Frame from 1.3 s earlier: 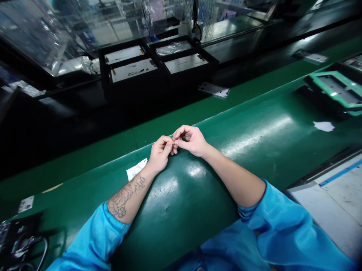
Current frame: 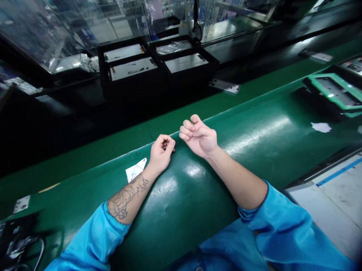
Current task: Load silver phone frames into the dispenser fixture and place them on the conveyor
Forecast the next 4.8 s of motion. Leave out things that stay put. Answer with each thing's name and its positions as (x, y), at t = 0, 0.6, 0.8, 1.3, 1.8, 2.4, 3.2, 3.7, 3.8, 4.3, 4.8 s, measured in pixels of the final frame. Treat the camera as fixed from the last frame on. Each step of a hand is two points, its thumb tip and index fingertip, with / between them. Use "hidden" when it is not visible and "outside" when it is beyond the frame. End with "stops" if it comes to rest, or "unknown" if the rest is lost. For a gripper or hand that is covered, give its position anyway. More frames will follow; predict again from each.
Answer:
silver phone frame: hidden hidden hidden outside outside outside (283, 187) (185, 144) (184, 143) (183, 142) (182, 141)
left hand: (175, 139)/(172, 142) (176, 141)/(171, 140) (176, 141)/(171, 140) (183, 148)/(177, 142) (189, 156)/(184, 153) (192, 160)/(186, 155) (183, 150)/(181, 145) (176, 157)/(165, 132) (175, 157)/(167, 131) (173, 155)/(167, 133) (172, 154)/(165, 132)
right hand: (192, 136)/(196, 123) (192, 140)/(195, 123) (188, 138)/(193, 123) (289, 226)/(288, 228) outside outside (291, 205)/(300, 192) (196, 155)/(194, 129) (202, 153)/(199, 126) (202, 149)/(198, 125) (199, 148)/(195, 123)

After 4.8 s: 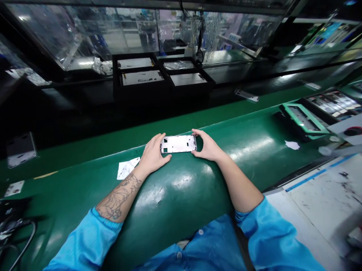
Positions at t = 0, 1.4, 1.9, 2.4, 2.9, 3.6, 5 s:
silver phone frame: (179, 144) (176, 138) (177, 135) (177, 136) (219, 108) stops
silver phone frame: (22, 149) (22, 149) (22, 149) (22, 149) (22, 149) (72, 134) outside
left hand: (169, 155)/(165, 134) (162, 146)/(151, 129) (159, 146)/(148, 127) (160, 145)/(148, 128) (155, 144)/(146, 133) (89, 140)/(55, 132) unknown
right hand: (193, 151)/(191, 130) (191, 145)/(194, 126) (190, 144)/(196, 127) (191, 146)/(198, 128) (183, 132)/(188, 117) (188, 139)/(186, 133) outside

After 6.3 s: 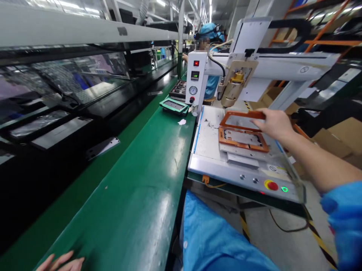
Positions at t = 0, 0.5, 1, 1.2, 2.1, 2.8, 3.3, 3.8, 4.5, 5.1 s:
orange fixture lid: (243, 121) (243, 139) (243, 139) (243, 139) hidden hidden hidden hidden hidden hidden
white wiping cloth: outside outside outside outside outside outside outside (78, 250) (81, 248) (88, 245)
right hand: (251, 120)/(253, 114) (283, 193)/(294, 193) (283, 188)/(295, 183) (215, 181)/(220, 182) (59, 225)/(64, 218) (74, 212)/(70, 212) (86, 208)/(76, 211) (74, 222)/(77, 215) (79, 231)/(77, 223) (86, 231)/(77, 226)

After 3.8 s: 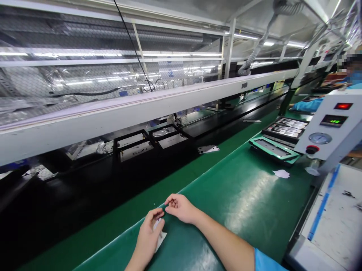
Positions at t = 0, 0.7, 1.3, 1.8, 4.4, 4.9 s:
left hand: (164, 217)/(162, 210) (166, 215)/(166, 219) (169, 219)/(167, 225) (169, 220)/(166, 227) unknown
right hand: (164, 211)/(165, 206) (164, 221)/(164, 212) (166, 224)/(163, 215) (167, 223)/(164, 216) unknown

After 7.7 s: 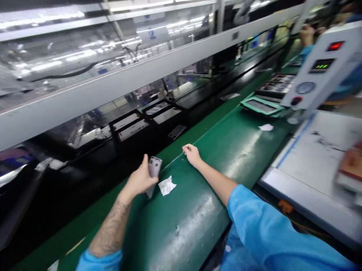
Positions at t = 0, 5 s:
silver phone frame: (153, 175) outside
left hand: (154, 177)/(145, 155) (178, 172)/(174, 169)
right hand: (183, 147)/(184, 152) (180, 167)/(180, 164)

